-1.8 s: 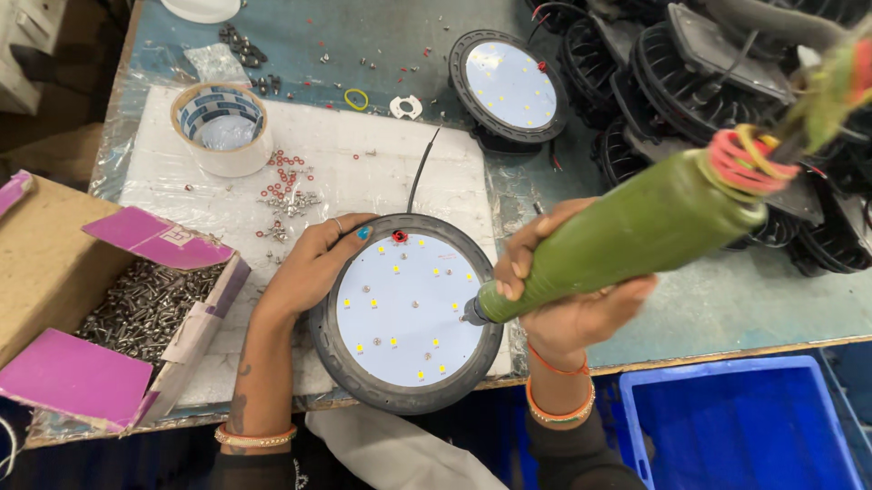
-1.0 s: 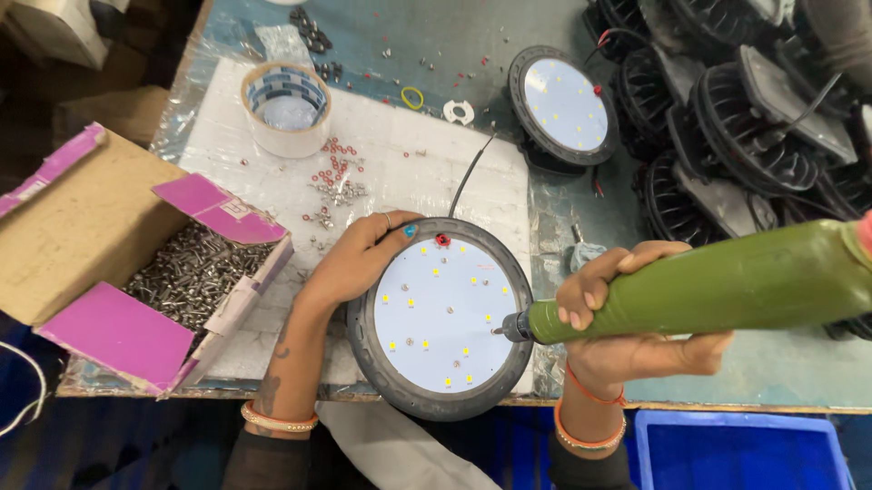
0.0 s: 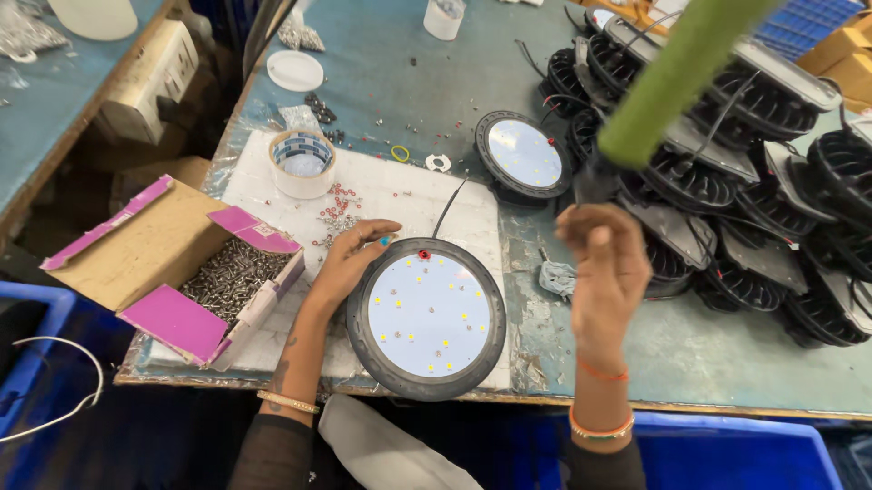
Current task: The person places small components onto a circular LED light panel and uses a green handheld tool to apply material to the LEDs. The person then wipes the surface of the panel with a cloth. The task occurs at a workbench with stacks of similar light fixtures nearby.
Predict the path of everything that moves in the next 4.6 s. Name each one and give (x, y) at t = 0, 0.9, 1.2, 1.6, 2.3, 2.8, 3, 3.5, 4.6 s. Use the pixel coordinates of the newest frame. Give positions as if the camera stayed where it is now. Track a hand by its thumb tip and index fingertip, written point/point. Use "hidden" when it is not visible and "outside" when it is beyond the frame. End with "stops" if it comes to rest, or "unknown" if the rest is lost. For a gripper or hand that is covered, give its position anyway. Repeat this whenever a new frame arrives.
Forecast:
small grey-blue cloth: (557, 279) (557, 279) (562, 292) (563, 265) (500, 269) (415, 257) (471, 274) (431, 252) (513, 262)
left hand: (383, 246)/(395, 229) (369, 270)/(384, 255) (372, 270)/(386, 254) (370, 264)/(384, 252) (363, 262)/(377, 246) stops
right hand: (600, 234)/(591, 210) (576, 292)/(595, 274) (581, 308)/(582, 296) (592, 284)/(589, 260) (508, 286)/(505, 276) (439, 266)/(407, 246) (484, 291)/(459, 278) (455, 283)/(427, 268) (537, 275)/(517, 261)

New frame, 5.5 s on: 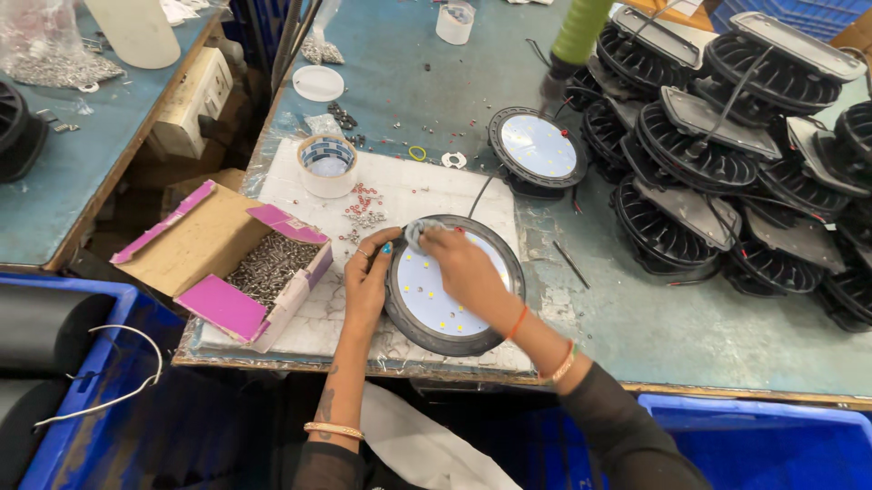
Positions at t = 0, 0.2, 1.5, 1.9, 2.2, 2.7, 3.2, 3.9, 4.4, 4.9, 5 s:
small grey-blue cloth: (422, 235) (443, 273) (446, 236) (467, 242) (447, 240) (421, 260) (435, 258) (472, 306) (448, 315) (430, 325) (442, 330)
right hand: (445, 258)/(423, 237) (472, 289)/(442, 275) (444, 242)/(448, 224) (464, 249)/(458, 234) (441, 246)/(435, 228) (436, 267)/(412, 261) (453, 264)/(429, 258) (497, 320)/(469, 315) (478, 332)/(445, 323) (468, 342)/(430, 332) (481, 356)/(443, 346)

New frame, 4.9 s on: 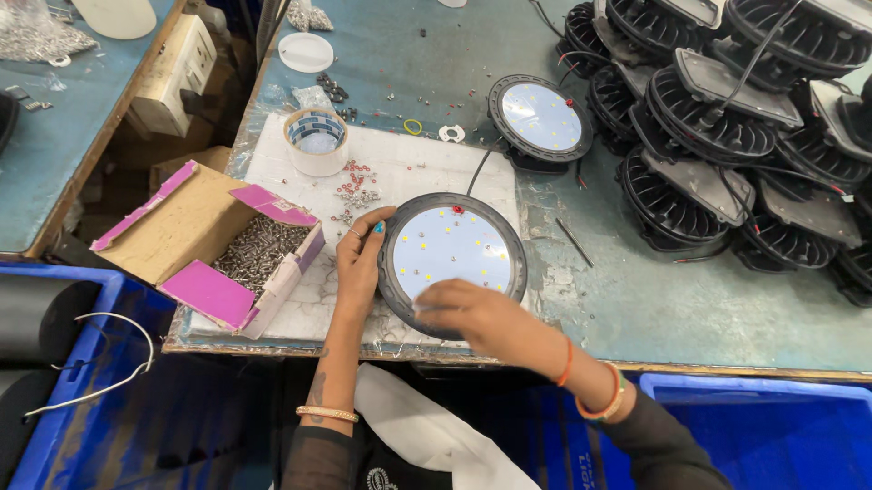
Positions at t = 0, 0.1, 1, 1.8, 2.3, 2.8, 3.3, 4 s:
small grey-blue cloth: (424, 309) (437, 314) (524, 226) (446, 223) (433, 223) (424, 226) (444, 227) (510, 331)
right hand: (463, 326)/(424, 317) (477, 340)/(437, 331) (540, 238)/(520, 225) (471, 237)/(442, 233) (455, 236)/(428, 228) (444, 234)/(415, 226) (464, 228)/(440, 223) (539, 323)/(511, 335)

